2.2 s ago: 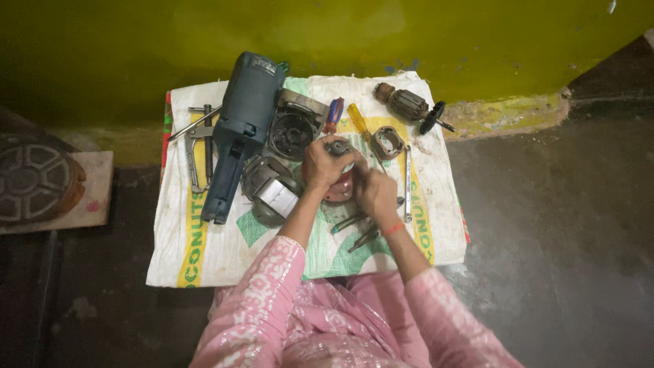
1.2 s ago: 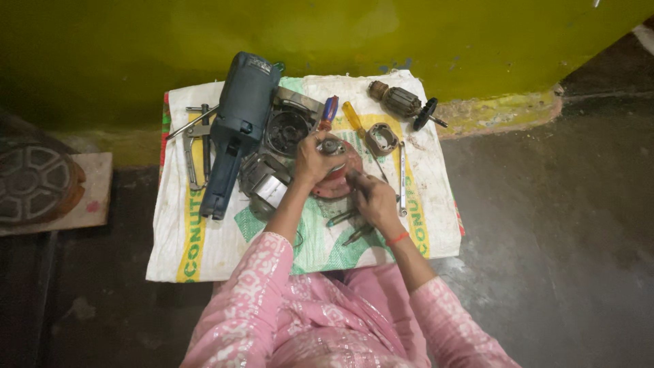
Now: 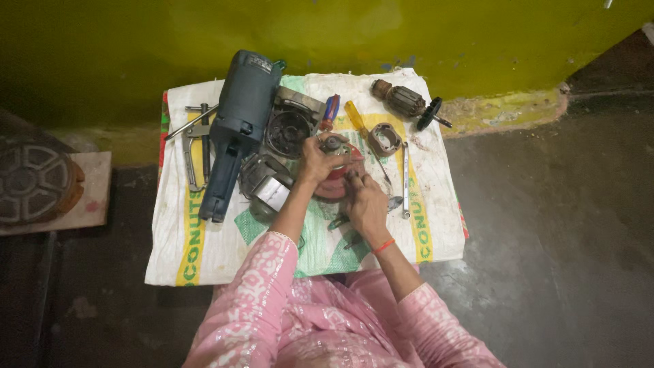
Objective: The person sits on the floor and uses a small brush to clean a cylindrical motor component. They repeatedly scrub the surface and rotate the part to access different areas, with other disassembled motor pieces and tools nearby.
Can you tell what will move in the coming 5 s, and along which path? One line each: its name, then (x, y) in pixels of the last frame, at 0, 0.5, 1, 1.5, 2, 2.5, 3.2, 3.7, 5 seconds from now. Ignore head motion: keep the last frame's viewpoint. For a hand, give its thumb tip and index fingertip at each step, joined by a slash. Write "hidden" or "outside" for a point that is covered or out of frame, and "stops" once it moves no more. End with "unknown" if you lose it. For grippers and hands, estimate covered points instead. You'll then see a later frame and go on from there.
metal spindle housing with red disc base: (335, 160) (334, 160) (333, 160) (333, 160) (333, 162) (333, 160) (338, 165) (344, 142) (350, 171)
small dark-handled brush: (354, 179) (351, 181) (352, 179) (352, 180) (353, 181) (354, 181) (362, 189) (389, 174) (397, 170)
left hand: (356, 159)/(345, 144) (356, 156)/(345, 143) (355, 154)/(345, 142) (355, 156)/(345, 146) (355, 153)/(344, 141) (356, 155)/(345, 142) (362, 166)/(347, 146) (371, 164)/(379, 151) (366, 181)/(363, 144)
right hand: (352, 189)/(351, 174) (353, 197)/(349, 174) (352, 190)/(349, 171) (353, 189)/(350, 175) (355, 191)/(351, 172) (354, 192)/(352, 177) (365, 192)/(363, 179) (390, 174)/(391, 166) (395, 177)/(401, 163)

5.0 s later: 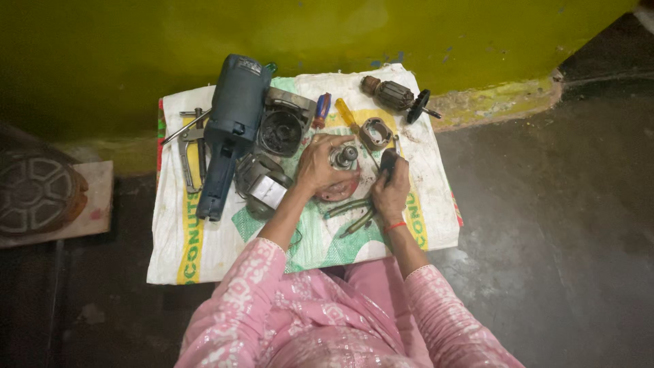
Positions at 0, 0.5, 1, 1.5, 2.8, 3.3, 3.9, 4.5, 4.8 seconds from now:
metal spindle housing with red disc base: (340, 166) (329, 160) (327, 158) (324, 158) stops
small dark-handled brush: (387, 164) (385, 165) (374, 165) (353, 158) (353, 160) (359, 159) (350, 156) (353, 170) (375, 166)
left hand: (357, 175)/(352, 139) (343, 162)/(329, 136) (340, 161)/(327, 138) (337, 157)/(325, 139) (339, 159)/(326, 142) (341, 158)/(325, 139) (340, 159)/(326, 139) (340, 159)/(326, 140) (337, 151)/(316, 137)
right hand: (386, 170)/(391, 156) (383, 166)/(385, 159) (367, 165)/(363, 156) (350, 162)/(348, 149) (351, 169)/(347, 151) (358, 182)/(349, 154) (352, 168)/(344, 146) (357, 199)/(346, 167) (378, 184)/(366, 159)

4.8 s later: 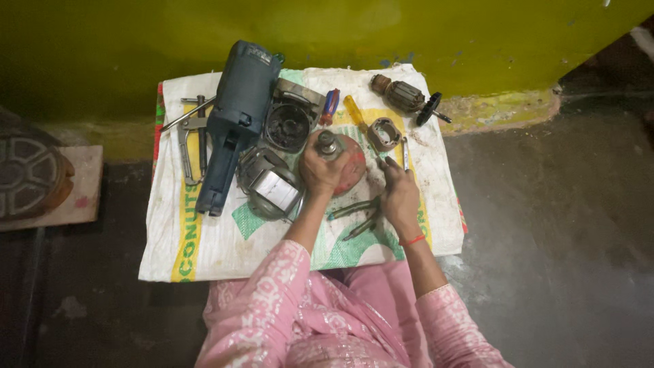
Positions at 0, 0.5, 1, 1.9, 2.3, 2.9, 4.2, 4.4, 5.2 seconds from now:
small dark-handled brush: (386, 168) (367, 165) (363, 172) (362, 172) (363, 170) (365, 168) (363, 151) (351, 138) (382, 154)
left hand: (349, 150)/(328, 135) (360, 157)/(334, 127) stops
right hand: (388, 186)/(378, 160) (362, 174)/(361, 166) (361, 193)/(357, 171) (366, 190)/(356, 170) (365, 183)/(357, 163) (366, 182)/(358, 162) (367, 167)/(355, 148) (351, 153)/(341, 134) (389, 180)/(379, 160)

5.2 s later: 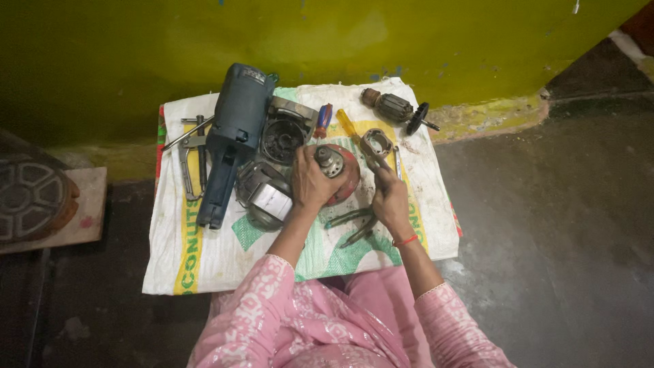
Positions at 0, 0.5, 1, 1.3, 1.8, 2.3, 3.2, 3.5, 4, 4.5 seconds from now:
metal spindle housing with red disc base: (331, 167) (332, 167) (332, 166) (329, 162) (329, 164) (328, 163) (331, 164) (330, 164) (348, 163) (345, 161)
small dark-handled brush: (373, 162) (351, 160) (358, 167) (359, 173) (362, 173) (360, 160) (368, 179) (357, 168) (387, 174) (384, 169)
left hand: (348, 169)/(315, 145) (348, 173)/(318, 138) (347, 172)/(318, 134) (346, 171)/(329, 147) (341, 170)/(327, 147) (341, 172)/(329, 147) (342, 171)/(328, 144) (342, 172)/(328, 146) (372, 175)/(379, 159) (364, 171)/(351, 143)
right hand: (380, 186)/(370, 167) (352, 177)/(348, 160) (358, 178)/(352, 166) (363, 184)/(351, 169) (365, 182)/(351, 165) (362, 175)/(350, 160) (366, 183)/(358, 174) (362, 176)/(358, 162) (385, 172)/(388, 163) (389, 172)/(391, 163)

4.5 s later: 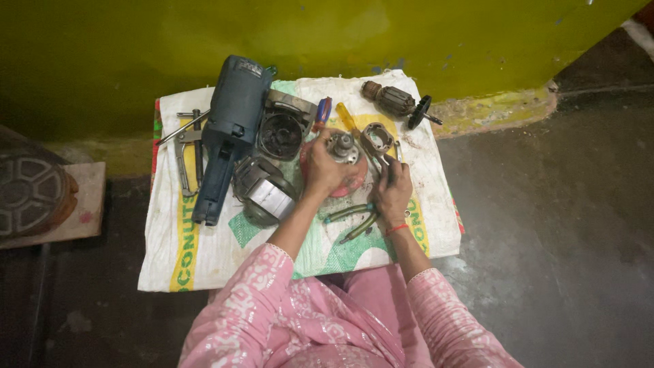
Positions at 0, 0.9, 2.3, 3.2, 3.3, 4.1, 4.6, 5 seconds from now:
metal spindle housing with red disc base: (340, 156) (323, 159) stops
small dark-handled brush: (380, 164) (351, 176) (351, 159) (359, 176) (363, 174) (372, 162) (358, 161) (354, 161)
left hand: (359, 166)/(346, 138) (342, 160)/(316, 136) stops
right hand: (385, 167)/(387, 157) (350, 198)/(345, 175) (350, 164)/(347, 150) (354, 170)/(356, 172) (356, 171)/(354, 172) (370, 176)/(376, 159) (358, 168)/(359, 150) (353, 161)/(353, 157)

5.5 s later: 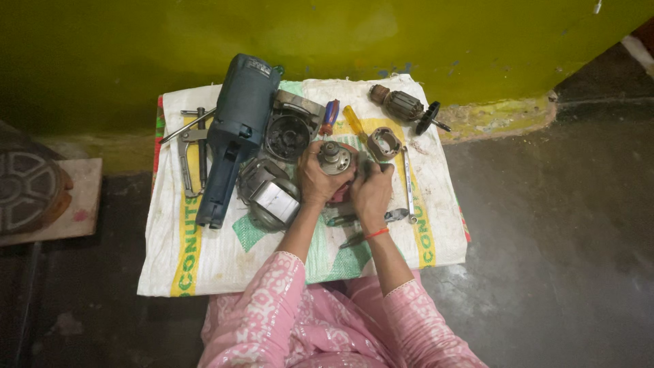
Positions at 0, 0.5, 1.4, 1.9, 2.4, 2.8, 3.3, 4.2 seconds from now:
right hand: (360, 171)/(367, 163) (362, 160)/(369, 159) (357, 156)/(365, 156) (358, 160)/(364, 156) (358, 157)/(368, 155) (359, 154)/(366, 151) (368, 156)/(371, 155) (358, 161)/(357, 147)

